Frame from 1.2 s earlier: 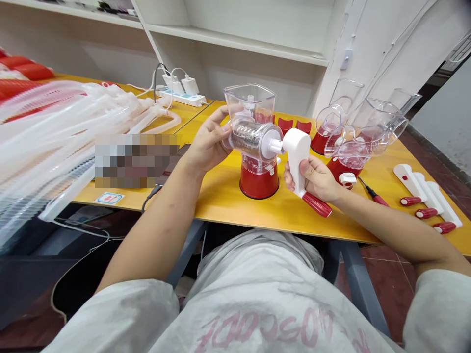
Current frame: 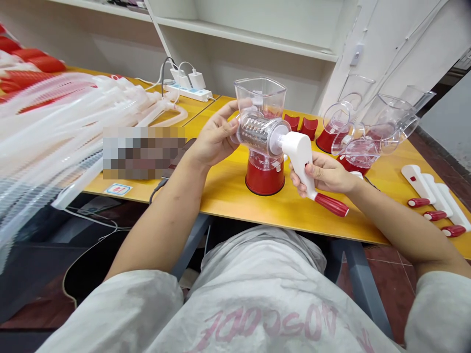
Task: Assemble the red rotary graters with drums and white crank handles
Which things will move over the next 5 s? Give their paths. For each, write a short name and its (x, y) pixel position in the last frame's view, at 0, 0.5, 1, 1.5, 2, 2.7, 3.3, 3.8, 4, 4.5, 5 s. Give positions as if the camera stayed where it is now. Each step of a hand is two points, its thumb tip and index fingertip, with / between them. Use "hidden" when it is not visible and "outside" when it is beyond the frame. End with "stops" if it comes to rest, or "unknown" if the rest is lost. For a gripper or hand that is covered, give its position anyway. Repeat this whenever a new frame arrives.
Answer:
left hand: (239, 119)/(244, 106) (239, 119)/(245, 109) (241, 119)/(245, 107) (240, 119)/(244, 114) (242, 119)/(242, 118) (244, 120)/(243, 118) (243, 121)/(244, 121) (245, 122)/(244, 120) (247, 125)/(245, 122) (246, 130)/(237, 116) (250, 131)/(235, 123)
right hand: (306, 166)/(292, 171) (312, 165)/(298, 170) (308, 171)/(297, 172) (313, 163)/(298, 170) (313, 164)/(298, 171) (310, 168)/(294, 171) (310, 168)/(298, 173) (301, 162)/(291, 171) (302, 160)/(293, 173) (311, 155)/(289, 171) (303, 191)/(284, 181)

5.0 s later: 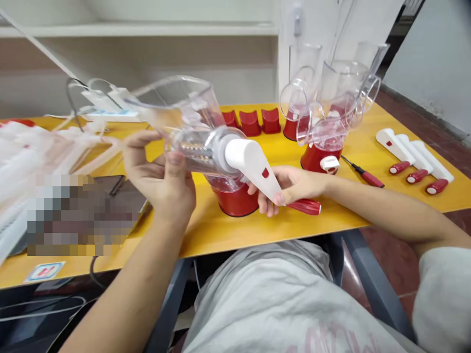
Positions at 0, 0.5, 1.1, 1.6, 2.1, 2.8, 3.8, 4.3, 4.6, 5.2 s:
red rotary grater with clear hopper: (217, 162) (218, 163) (222, 136) (221, 156) (212, 162) (204, 159) (190, 137) (211, 136) (223, 135) (223, 134)
white crank handle with red grip: (263, 175) (260, 180) (225, 196) (255, 179) (211, 160) (222, 97) (214, 170) (208, 167) (203, 165) (199, 170)
left hand: (174, 153)/(160, 145) (177, 141)/(167, 132) (207, 135)/(196, 106) (204, 126)/(190, 119) (199, 136)/(181, 132) (182, 129)/(161, 115) (126, 104)/(189, 106) unknown
right hand: (270, 206)/(251, 194) (242, 213)/(249, 199) (207, 224)/(216, 219) (271, 230)/(263, 201) (269, 140)/(263, 159) outside/(295, 1) (356, 45)/(349, 30) (323, 84)/(323, 61) (321, 86)/(324, 63) (314, 91)/(320, 61)

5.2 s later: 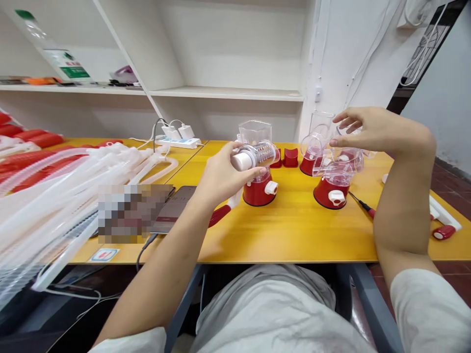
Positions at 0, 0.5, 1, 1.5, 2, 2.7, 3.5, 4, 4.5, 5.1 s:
white crank handle with red grip: (235, 191) (233, 168) stops
red rotary grater with clear hopper: (339, 172) (329, 173) (311, 183) (309, 184) (308, 183) (314, 188) (318, 188) stops
perforated steel grater drum: hidden hidden hidden hidden hidden hidden hidden (221, 154) (218, 174) (275, 184)
white crank handle with red grip: hidden hidden hidden (398, 188) (390, 188) (384, 186) (378, 187) (371, 187) (400, 176) (365, 174)
left hand: (263, 170)/(245, 147) (256, 164)/(245, 133) (305, 195)/(289, 159) (300, 187)/(289, 160) (297, 190)/(293, 194) (306, 194)/(303, 189) (239, 167)/(232, 153) (238, 166)/(228, 155) (217, 162)/(222, 142) (292, 199)/(288, 176)
right hand: (328, 144)/(333, 124) (326, 153)/(322, 128) (303, 151)/(300, 135) (389, 178)/(395, 175) (376, 178)/(380, 173) (368, 178)/(372, 171) (362, 178)/(363, 175) (359, 180)/(366, 185) (390, 159)/(387, 171) (345, 192)/(344, 167)

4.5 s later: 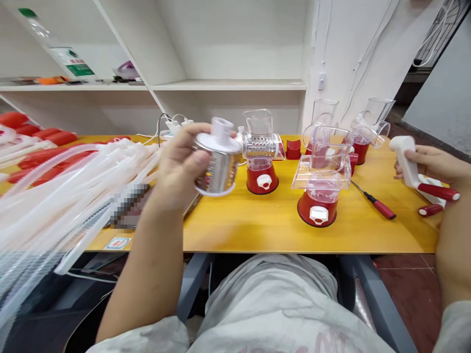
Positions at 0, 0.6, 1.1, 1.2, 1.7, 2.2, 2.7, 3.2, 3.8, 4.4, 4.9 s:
red rotary grater with clear hopper: (322, 180) (325, 179) (325, 177) (325, 177) (323, 179) (320, 179) (319, 183) (319, 187) (319, 186) (318, 186) (281, 189)
perforated steel grater drum: (216, 164) (276, 175) (290, 168) (289, 168) (307, 173) (311, 172) (312, 179) (313, 184) (317, 183) (322, 180) (279, 178)
white crank handle with red grip: (409, 167) (370, 164) (365, 164) (365, 164) (364, 164) (363, 165) (363, 168) (365, 174) (363, 174) (367, 169) (338, 171)
left hand: (214, 152)/(219, 131) (293, 189)/(289, 166) (302, 184)/(297, 160) (303, 185)/(297, 160) (301, 162)/(295, 138) (303, 177)/(299, 154) (306, 180)/(305, 161) (301, 184)/(298, 144) (309, 192)/(299, 144) (318, 196)/(286, 136) (266, 183)/(267, 134)
right hand: (398, 148)/(395, 161) (348, 182)/(347, 157) unknown

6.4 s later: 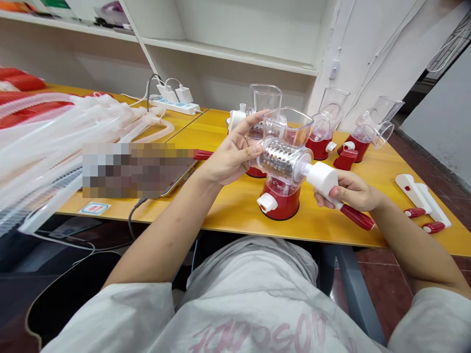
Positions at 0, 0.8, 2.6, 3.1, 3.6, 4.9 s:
red rotary grater with clear hopper: (284, 172) (290, 178) (296, 175) (310, 174) (293, 176) (296, 173)
perforated steel grater drum: (281, 159) (289, 166) (299, 168) (297, 177) (299, 175) (300, 167)
white crank handle with red grip: (328, 189) (336, 194) (353, 195) (364, 197) hidden (340, 190)
left hand: (265, 147)/(266, 113) (273, 152)/(275, 125) (282, 153)/(281, 110) (299, 160)/(294, 124) (299, 162)/(295, 129) (287, 153)/(291, 125)
right hand: (329, 193)/(318, 196) (339, 202)/(332, 209) (360, 203)/(337, 211) (354, 206)/(346, 209) unknown

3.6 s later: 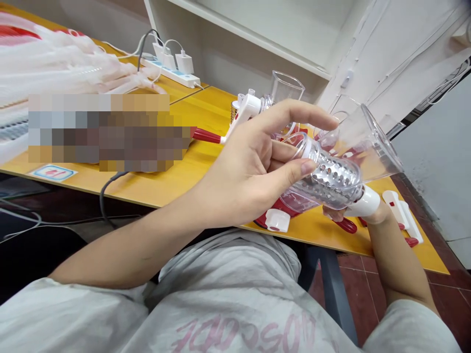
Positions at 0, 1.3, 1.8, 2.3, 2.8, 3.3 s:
red rotary grater with clear hopper: (322, 176) (308, 174) (303, 172) stops
perforated steel grater drum: (329, 176) (317, 168) (307, 161) stops
white crank handle with red grip: hidden (344, 197) (335, 191) (334, 194) stops
left hand: (336, 164)/(333, 129) (311, 152)/(313, 124) (296, 147)/(300, 128) (293, 146)/(293, 130) stops

